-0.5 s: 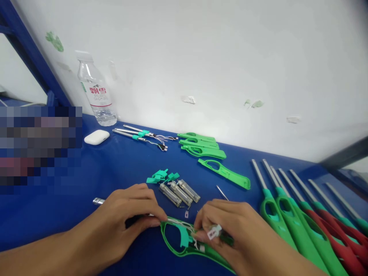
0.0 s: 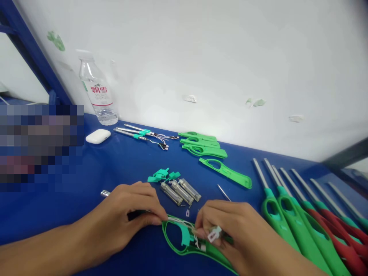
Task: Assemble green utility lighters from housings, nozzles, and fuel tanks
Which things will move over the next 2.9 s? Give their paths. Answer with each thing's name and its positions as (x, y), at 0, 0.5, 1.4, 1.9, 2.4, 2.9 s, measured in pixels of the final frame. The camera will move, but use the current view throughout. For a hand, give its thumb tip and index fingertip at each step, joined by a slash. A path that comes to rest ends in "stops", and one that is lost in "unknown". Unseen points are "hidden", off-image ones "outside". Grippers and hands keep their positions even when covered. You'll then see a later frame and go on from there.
small white plastic valve connector: (214, 234) (213, 236) (222, 231) (222, 224) (195, 216) (194, 222)
left hand: (164, 211)/(167, 227) (161, 212)/(168, 223) (161, 215)/(175, 223) (158, 215)/(173, 226) (157, 216)/(179, 223) (164, 215)/(178, 224)
right hand: (202, 228)/(209, 248) (201, 229)/(208, 248) (191, 228)/(221, 246) (190, 223)/(214, 240) (185, 235)/(186, 223) (200, 215)/(188, 230)

